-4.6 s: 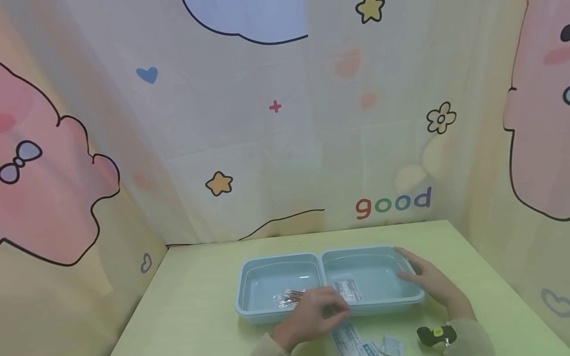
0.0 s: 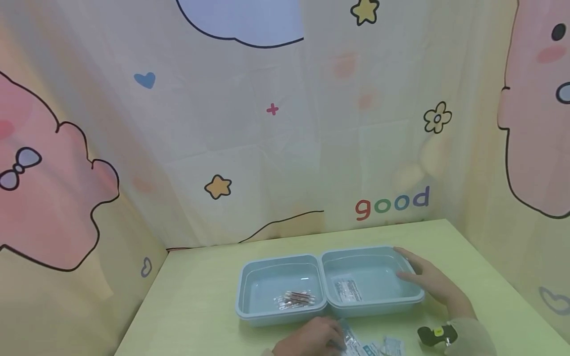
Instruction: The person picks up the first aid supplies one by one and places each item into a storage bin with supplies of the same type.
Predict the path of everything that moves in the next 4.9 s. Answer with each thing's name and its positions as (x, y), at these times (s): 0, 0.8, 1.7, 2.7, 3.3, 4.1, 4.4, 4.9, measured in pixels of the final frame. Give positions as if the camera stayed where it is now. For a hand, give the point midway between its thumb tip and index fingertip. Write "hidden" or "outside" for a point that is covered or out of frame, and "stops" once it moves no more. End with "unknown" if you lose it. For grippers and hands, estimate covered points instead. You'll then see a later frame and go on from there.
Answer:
large clear and white medical packet: (351, 341) (353, 343) (356, 343) (357, 343) (359, 342) (361, 339) (362, 338) (365, 334)
left hand: (344, 339) (343, 339) (345, 336) (347, 336) (348, 336) (348, 332) (349, 331) (352, 326)

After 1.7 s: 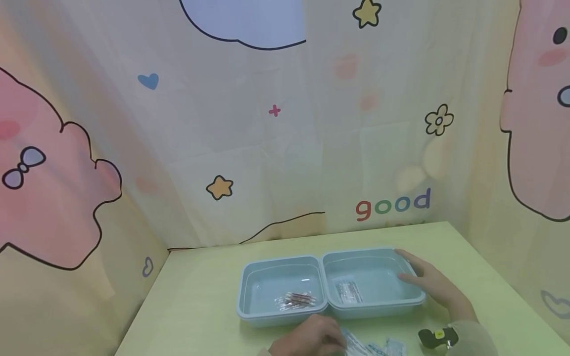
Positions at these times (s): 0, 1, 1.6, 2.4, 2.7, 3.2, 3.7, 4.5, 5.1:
large clear and white medical packet: (356, 344) (358, 344) (360, 343) (361, 340) (362, 339) (366, 335) (370, 332) (373, 323) (368, 308)
left hand: (345, 337) (348, 337) (348, 337) (349, 333) (350, 332) (352, 327) (354, 318) (356, 308) (352, 299)

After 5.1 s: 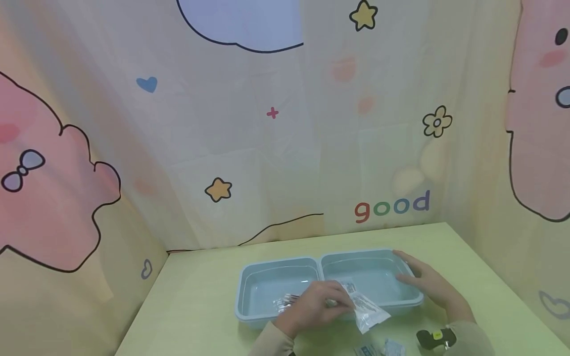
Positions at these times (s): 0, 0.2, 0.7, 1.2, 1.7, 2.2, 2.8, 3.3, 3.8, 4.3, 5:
large clear and white medical packet: (366, 310) (363, 308) (361, 304) (361, 303) (360, 302) (360, 302) (361, 300) (363, 297) (367, 294) stops
left hand: (351, 301) (350, 300) (348, 296) (349, 294) (348, 294) (349, 294) (350, 292) stops

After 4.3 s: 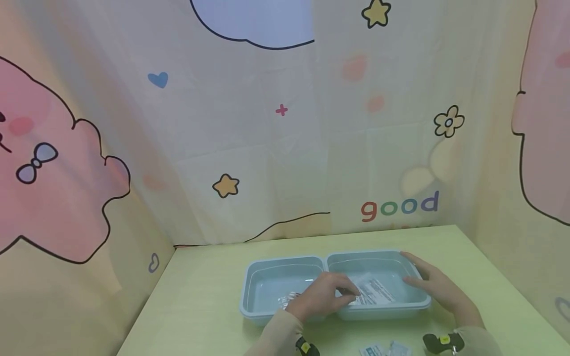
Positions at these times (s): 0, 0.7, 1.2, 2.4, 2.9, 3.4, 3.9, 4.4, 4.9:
left hand: (355, 288) (355, 289) (362, 299) (375, 323) (374, 322) (375, 329) (374, 333) stops

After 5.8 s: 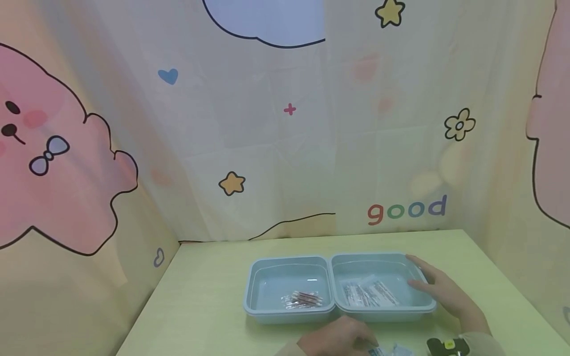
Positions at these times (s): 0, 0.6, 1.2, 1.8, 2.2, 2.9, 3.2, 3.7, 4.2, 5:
left hand: (373, 339) (371, 341) (370, 354) (366, 353) (372, 349) (378, 355) outside outside outside (373, 355)

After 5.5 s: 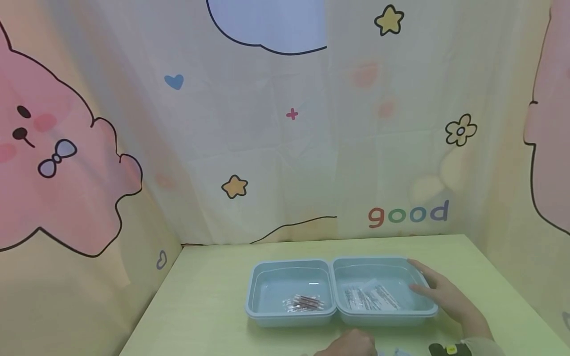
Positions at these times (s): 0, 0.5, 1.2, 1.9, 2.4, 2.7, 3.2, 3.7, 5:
small white and teal wipe packet: hidden (382, 355) (384, 353) (386, 347) (382, 335) (380, 329) (375, 318) (369, 310) (359, 302)
left hand: outside (375, 354) (369, 347) (375, 334) (374, 327) (372, 319) (366, 307) (362, 300) (353, 289)

